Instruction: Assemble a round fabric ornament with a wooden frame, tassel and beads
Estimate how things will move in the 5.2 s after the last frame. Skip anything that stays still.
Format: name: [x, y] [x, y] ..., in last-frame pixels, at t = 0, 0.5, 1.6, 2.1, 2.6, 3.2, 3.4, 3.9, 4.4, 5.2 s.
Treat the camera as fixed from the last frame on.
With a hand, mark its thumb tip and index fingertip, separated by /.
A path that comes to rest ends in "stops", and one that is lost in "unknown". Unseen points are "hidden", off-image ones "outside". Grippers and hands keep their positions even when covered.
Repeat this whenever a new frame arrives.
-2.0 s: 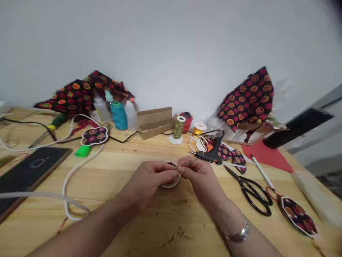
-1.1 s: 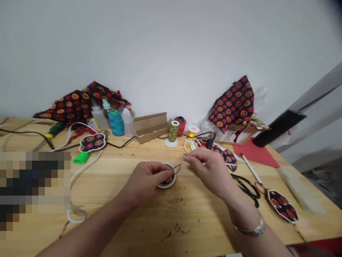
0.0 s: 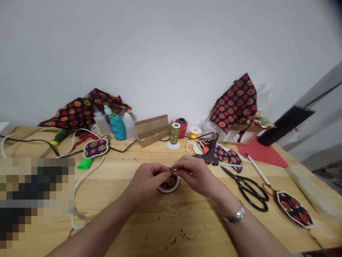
thin olive and yellow cord: [173, 170] [172, 172] [172, 166] [170, 166] [172, 168] [176, 183] [175, 178] [174, 172] [174, 170] [176, 168]
left hand: [173, 173]/[174, 178] [173, 174]/[173, 180] [175, 168]/[175, 166] [174, 168]/[172, 169] [175, 172]/[175, 178] [182, 184]/[180, 195] [179, 179]/[175, 187] [176, 173]/[173, 183] [175, 173]/[177, 181] [175, 174]/[175, 180]
right hand: [176, 171]/[171, 172] [177, 171]/[172, 176] [171, 169]/[172, 174] [170, 170]/[173, 175] [175, 164]/[173, 158] [175, 185]/[176, 182] [173, 177]/[176, 178] [172, 169]/[176, 172] [173, 168]/[176, 170] [184, 155]/[182, 158]

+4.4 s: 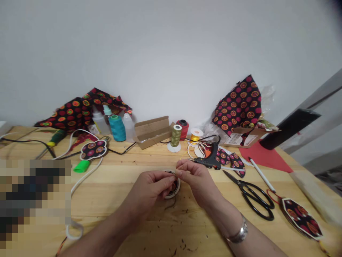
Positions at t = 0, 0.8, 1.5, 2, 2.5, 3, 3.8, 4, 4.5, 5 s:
thin olive and yellow cord: [175, 175] [178, 173] [181, 183] [182, 185] [171, 169] [169, 170] [172, 171] [174, 173] [179, 188] [179, 184]
left hand: [177, 178]/[178, 186] [176, 179]/[176, 185] [178, 186]/[180, 195] [182, 195]/[180, 205] [171, 171]/[172, 180] [168, 171]/[170, 174] [169, 172]/[172, 174] [172, 174]/[174, 182] [182, 194]/[180, 205] [181, 191]/[183, 199]
right hand: [174, 173]/[177, 175] [186, 159]/[184, 161] [182, 179]/[183, 178] [180, 180]/[183, 177] [173, 173]/[173, 176] [173, 173]/[172, 176] [173, 171]/[173, 176] [173, 171]/[175, 176] [174, 180]/[178, 183] [173, 175]/[177, 180]

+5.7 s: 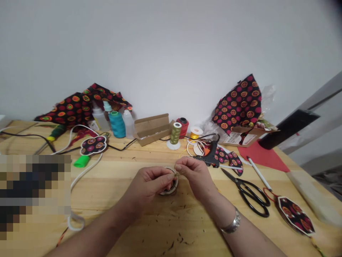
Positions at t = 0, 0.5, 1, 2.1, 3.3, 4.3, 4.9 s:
thin olive and yellow cord: [175, 173] [173, 169] [171, 166] [168, 168] [175, 172] [173, 169] [169, 167]
left hand: [175, 177]/[175, 186] [172, 172]/[173, 178] [170, 167]/[170, 173] [169, 167]/[169, 172] [175, 176]/[175, 183] [173, 172]/[174, 177] [170, 166]/[169, 171]
right hand: [174, 167]/[176, 169] [180, 162]/[180, 167] [180, 162]/[181, 168] [171, 176]/[170, 182] [178, 164]/[177, 165] [177, 168]/[176, 173] [169, 180]/[170, 177]

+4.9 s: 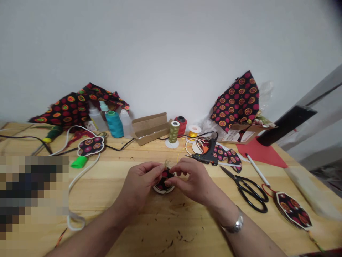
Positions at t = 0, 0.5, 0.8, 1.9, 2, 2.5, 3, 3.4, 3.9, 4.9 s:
thin olive and yellow cord: [167, 166] [171, 173] [176, 181] [170, 164] [170, 165] [169, 165] [168, 167] [168, 168] [168, 170] [168, 167]
left hand: [168, 165]/[168, 170] [174, 176]/[176, 181] [177, 186]/[179, 194] [170, 167]/[169, 172] [169, 167]/[169, 170] [167, 168]/[170, 169] [167, 168]/[170, 172] [167, 168]/[169, 173] [167, 169]/[170, 173] [169, 167]/[162, 179]
right hand: [167, 179]/[169, 176] [174, 170]/[171, 174] [174, 173]/[176, 178] [170, 168]/[170, 171] [172, 167]/[170, 172] [173, 167]/[169, 173] [172, 170]/[167, 174] [172, 173]/[166, 178] [173, 174]/[168, 181] [168, 172]/[168, 174]

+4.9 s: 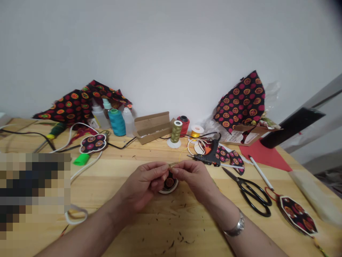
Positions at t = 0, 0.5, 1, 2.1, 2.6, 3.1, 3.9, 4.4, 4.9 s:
left hand: [172, 167]/[165, 179] [169, 165]/[169, 167] [169, 167]/[171, 169] [174, 170]/[175, 174] [171, 169]/[172, 172] [171, 170]/[175, 169] [171, 169]/[173, 170] [171, 168]/[173, 171] [169, 165]/[169, 169]
right hand: [170, 171]/[170, 174] [173, 170]/[170, 174] [178, 170]/[172, 174] [174, 170]/[173, 174] [173, 171]/[175, 175] [172, 172]/[174, 175] [170, 173]/[173, 176] [169, 175]/[173, 178] [173, 173]/[170, 179]

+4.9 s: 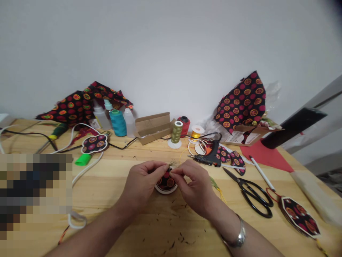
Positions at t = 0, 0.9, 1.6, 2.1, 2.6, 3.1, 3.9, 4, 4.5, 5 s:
thin olive and yellow cord: [171, 166] [173, 164] [173, 165] [174, 165] [173, 165] [179, 178] [177, 179] [177, 178] [176, 173] [176, 171]
left hand: [169, 166]/[170, 169] [170, 165]/[169, 167] [170, 165]/[169, 168] [170, 165]/[170, 170] [170, 166]/[170, 170] [178, 185]/[179, 191] [178, 181]/[179, 188] [178, 179]/[179, 184] [175, 171]/[172, 181] [175, 172]/[175, 180]
right hand: [173, 173]/[171, 179] [187, 155]/[186, 155] [178, 166]/[179, 170] [182, 160]/[184, 168] [178, 166]/[180, 170] [178, 172]/[179, 175] [185, 156]/[182, 165] [185, 157]/[181, 164] [181, 175]/[177, 169] [182, 174]/[178, 170]

